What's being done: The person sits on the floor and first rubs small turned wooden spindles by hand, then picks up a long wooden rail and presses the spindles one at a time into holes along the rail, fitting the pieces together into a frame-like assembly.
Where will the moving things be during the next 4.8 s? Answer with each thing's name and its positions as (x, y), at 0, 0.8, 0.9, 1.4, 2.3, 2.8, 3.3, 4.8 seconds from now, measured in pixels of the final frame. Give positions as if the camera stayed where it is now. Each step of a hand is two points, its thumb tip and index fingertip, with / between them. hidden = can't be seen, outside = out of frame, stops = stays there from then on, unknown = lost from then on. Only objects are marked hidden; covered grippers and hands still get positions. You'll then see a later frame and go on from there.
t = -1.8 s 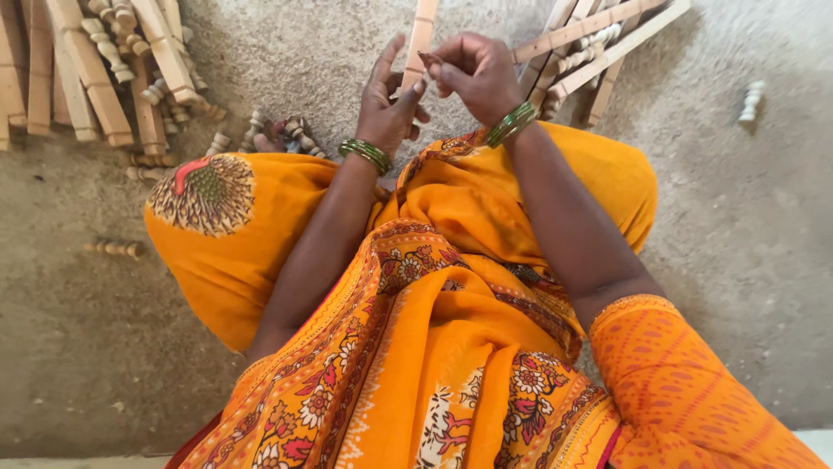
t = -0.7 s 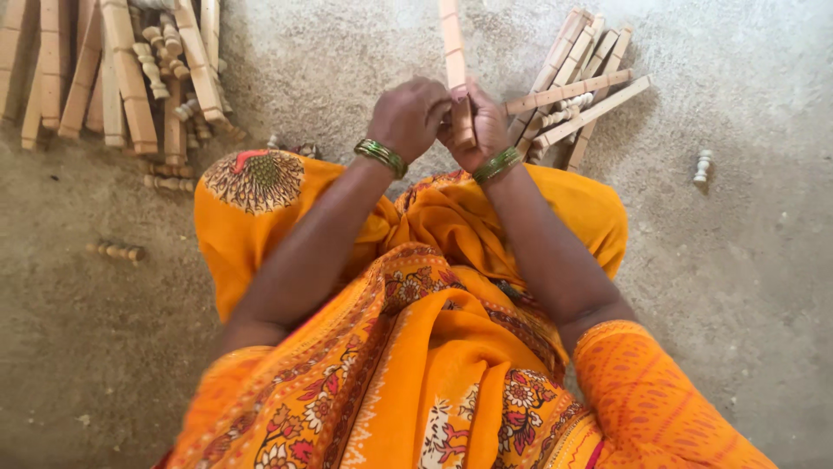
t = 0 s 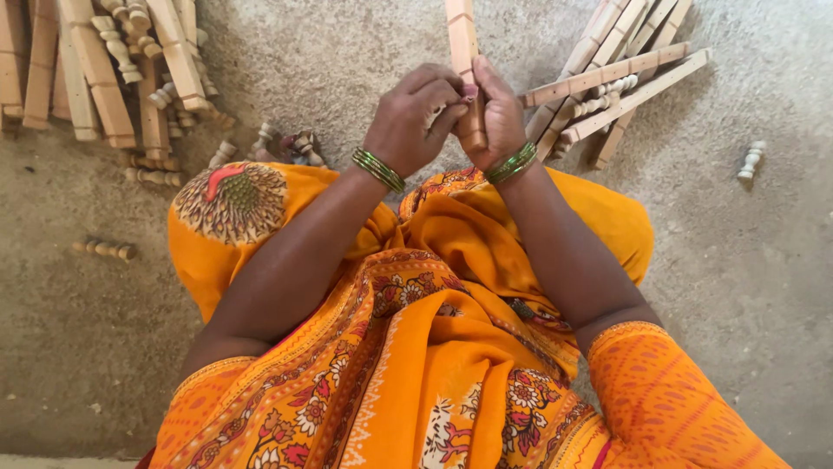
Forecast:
long grooved wooden rail: (463, 50) (422, 72) (438, 70) (450, 65) (421, 61) (402, 78) (424, 75) (469, 83)
small reddish sandpaper piece: (469, 91) (416, 37) (423, 44) (455, 75) (406, 25) hidden hidden hidden
left hand: (459, 102)/(451, 99) (420, 47)/(425, 46) (432, 70)/(440, 65) (439, 76)/(447, 74) (398, 31)/(403, 33) (329, 3)/outside (330, 12)/(341, 16) (474, 166)/(501, 160)
right hand: (485, 59)/(467, 64) (456, 87)/(433, 87) (465, 80)/(439, 75) (476, 77)/(453, 85) (465, 91)/(438, 96) (460, 106)/(425, 95) (469, 98)/(431, 91) (493, 98)/(472, 106)

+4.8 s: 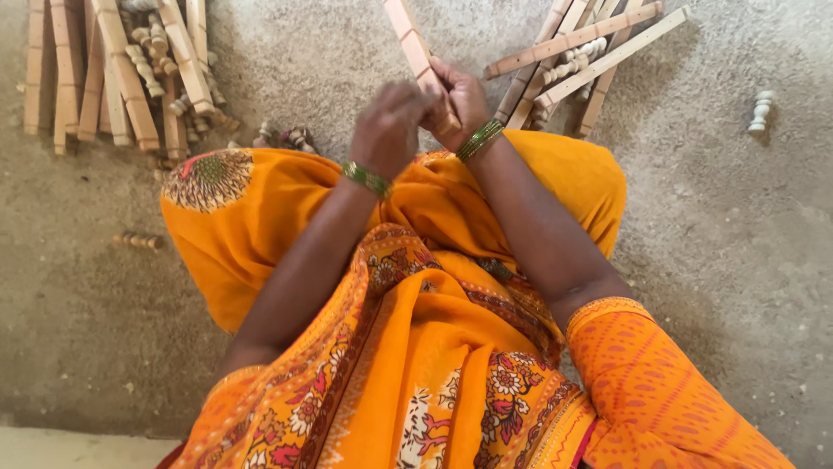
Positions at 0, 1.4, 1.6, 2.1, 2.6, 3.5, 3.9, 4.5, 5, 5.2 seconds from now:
long grooved wooden rail: (414, 46) (426, 48) (430, 47) (430, 50) (426, 45) (445, 42) (451, 48) (449, 51) (452, 56) (448, 59)
small reddish sandpaper piece: hidden hidden hidden hidden (428, 62) (453, 88) hidden hidden hidden hidden
left hand: (415, 109)/(437, 99) (422, 90)/(436, 78) (433, 101)/(449, 90) (423, 99)/(441, 81) (422, 79)/(438, 65) (445, 106)/(459, 92) (447, 92)/(461, 77) (446, 93)/(456, 81) (456, 107)/(464, 96) (441, 97)/(456, 83)
right hand: (440, 57)/(421, 67) (450, 49)/(431, 51) (451, 43)/(431, 47) (450, 45)/(431, 57) (451, 41)/(427, 46) (466, 39)/(429, 22) (470, 29)/(434, 19) (468, 31)/(431, 25) (467, 34)/(443, 55) (460, 36)/(443, 53)

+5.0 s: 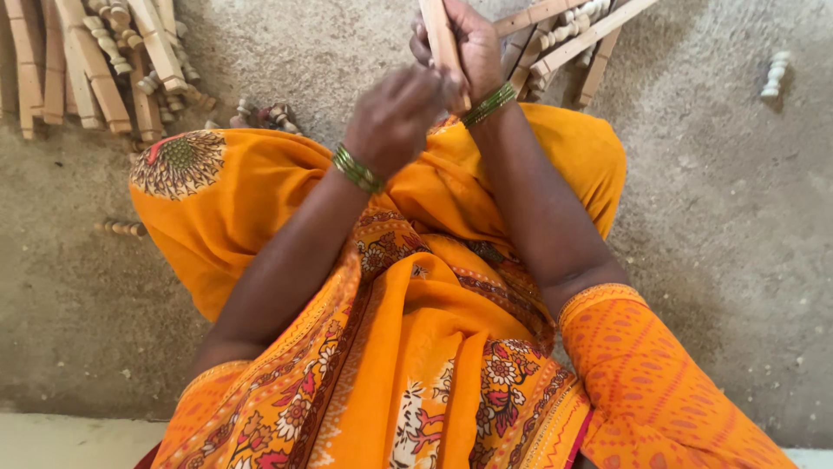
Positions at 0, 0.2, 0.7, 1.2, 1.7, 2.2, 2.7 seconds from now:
left hand: (440, 80)/(448, 68) (424, 69)/(440, 52) (420, 64)/(436, 41) (411, 44)/(426, 22) (428, 81)/(448, 57) (450, 92)/(461, 74) (447, 102)/(457, 82)
right hand: outside/(426, 20) outside/(426, 18) (440, 5)/(426, 23) (444, 1)/(422, 31) outside/(429, 21) outside/(423, 2) outside/(429, 15)

